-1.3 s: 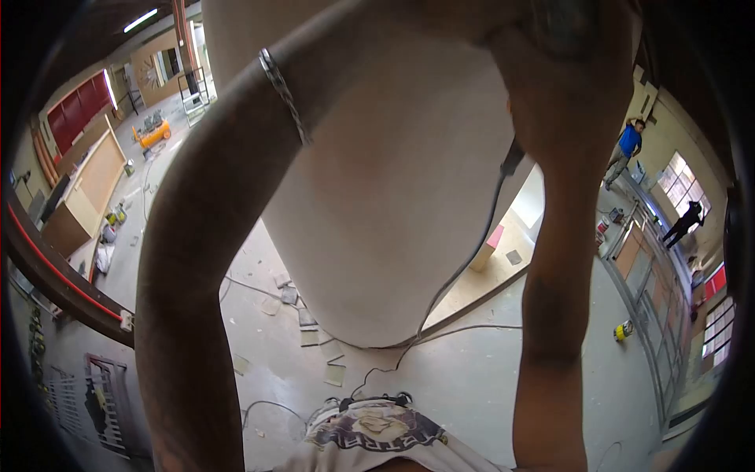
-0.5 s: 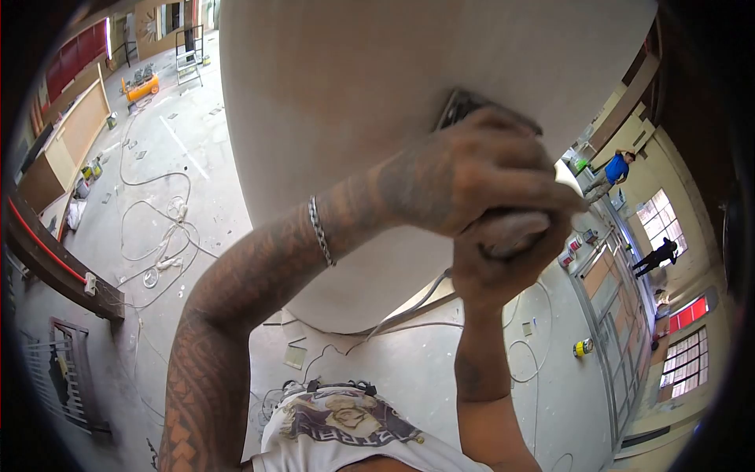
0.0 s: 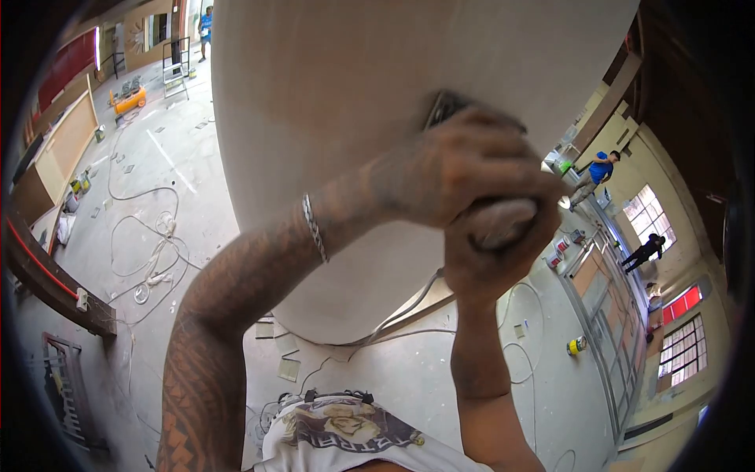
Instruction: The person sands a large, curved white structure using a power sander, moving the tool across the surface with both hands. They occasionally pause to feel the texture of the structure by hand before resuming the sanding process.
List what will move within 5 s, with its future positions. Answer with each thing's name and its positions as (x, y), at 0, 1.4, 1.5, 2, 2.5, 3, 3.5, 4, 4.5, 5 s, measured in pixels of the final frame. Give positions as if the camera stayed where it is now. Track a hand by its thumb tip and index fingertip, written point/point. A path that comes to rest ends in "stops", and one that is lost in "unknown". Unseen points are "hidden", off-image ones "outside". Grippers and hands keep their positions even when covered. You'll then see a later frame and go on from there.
orange and gray corded power sander: (486, 177) (466, 192) (481, 182) (475, 178) (526, 100) (538, 47) (470, 169) (482, 161) (579, 55) (584, 61)
left hand: (526, 218)/(553, 191) (452, 245)/(487, 210) (453, 235)/(491, 195) (432, 226)/(465, 145) (554, 122)/outside (612, 11)/outside (476, 253)/(472, 170) (497, 231)/(476, 137) (652, 38)/outside (648, 44)/outside
right hand: (449, 207)/(546, 178) (399, 237)/(462, 196) (403, 225)/(469, 183) (406, 217)/(455, 179) (494, 100)/(548, 63) (509, 47)/(598, 37) (412, 225)/(469, 181) (430, 218)/(494, 168) (591, 65)/(625, 57) (587, 85)/(629, 69)

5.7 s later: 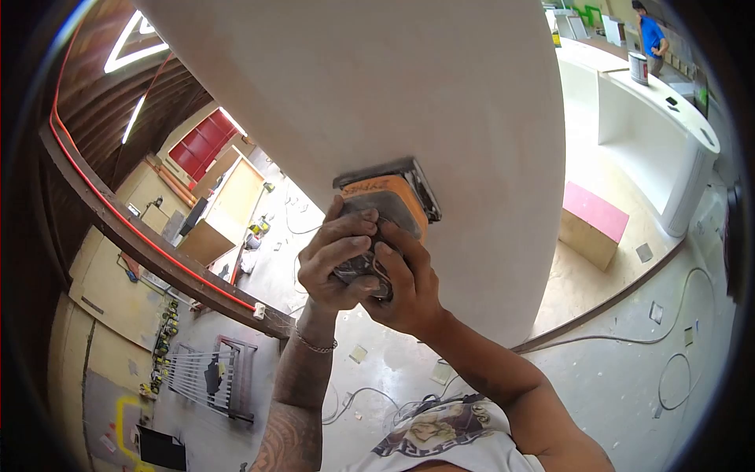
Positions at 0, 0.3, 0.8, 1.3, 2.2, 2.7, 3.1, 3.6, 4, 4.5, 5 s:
orange and gray corded power sander: (380, 218) (343, 170) (240, 8) (290, 61) (297, 161) (294, 142) (292, 127) (289, 108) (396, 202) (262, 22) (244, 11)
left hand: (381, 291)/(365, 237) (317, 236)/(304, 163) (145, 23)/outside (190, 75)/(208, 36) (318, 171)/(291, 110) unknown
right hand: (354, 276)/(374, 244) (319, 243)/(323, 174) (190, 83)/outside (248, 148)/(246, 38) (304, 206)/(307, 120) unknown

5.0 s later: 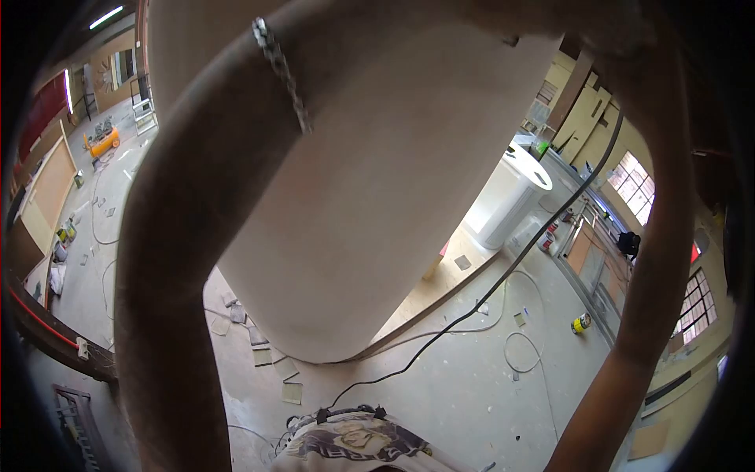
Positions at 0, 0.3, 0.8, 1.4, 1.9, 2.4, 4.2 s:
orange and gray corded power sander: (554, 18) (536, 99) (415, 205) (426, 164) outside (393, 156) (508, 28)
right hand: (579, 42)/outside (534, 118)/(576, 38) (447, 247)/(440, 214) (463, 209)/(491, 159) unknown

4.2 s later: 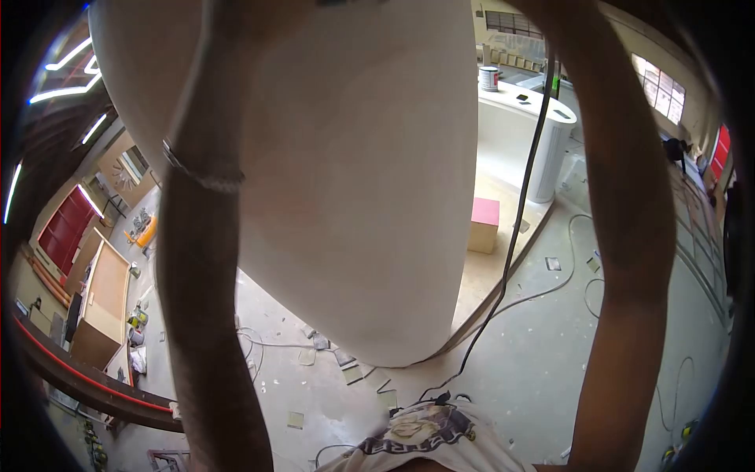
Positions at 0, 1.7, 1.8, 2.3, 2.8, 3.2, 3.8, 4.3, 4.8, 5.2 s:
orange and gray corded power sander: (354, 2) outside (384, 6) (387, 177) (374, 282) (356, 291) (302, 258) (329, 279) (300, 226) (176, 46)

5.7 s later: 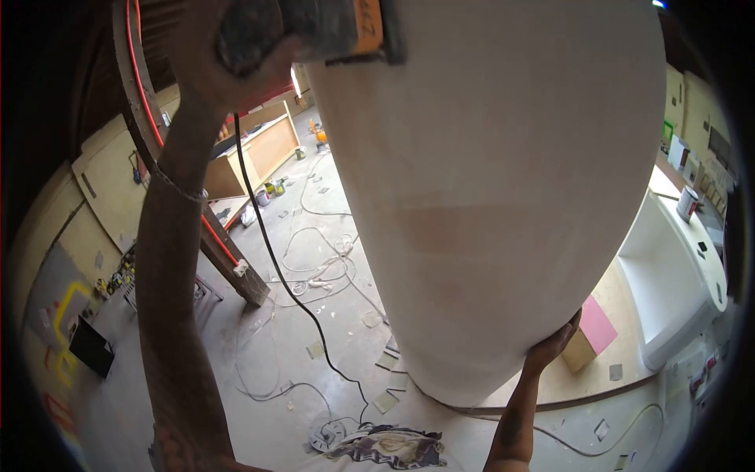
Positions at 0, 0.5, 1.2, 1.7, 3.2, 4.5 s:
orange and gray corded power sander: (309, 26) (366, 168) (391, 265) (350, 115) (366, 152) (379, 230)
left hand: (289, 39)/outside (348, 215)/(342, 177) (382, 301)/(380, 294) (314, 150)/(293, 96) (332, 189)/(326, 135) (361, 267)/(354, 252)

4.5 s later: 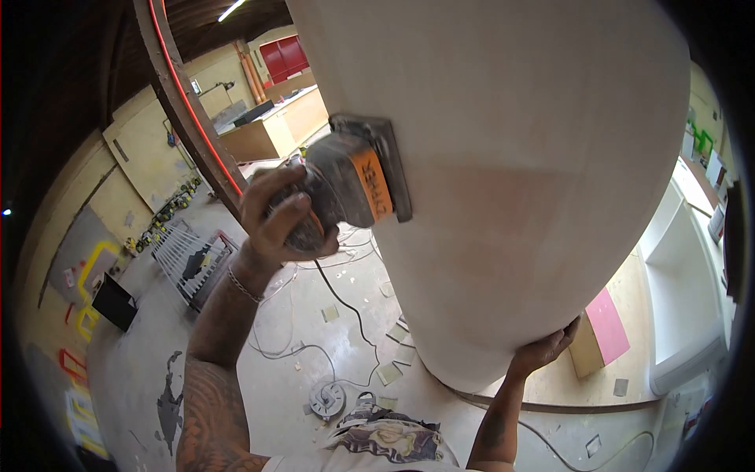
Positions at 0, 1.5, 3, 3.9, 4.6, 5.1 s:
orange and gray corded power sander: (344, 181) (282, 43) (322, 152) hidden (301, 103) (363, 228)
left hand: (332, 217)/(307, 197) (249, 71)/(208, 13) (304, 189)/(268, 153) unknown

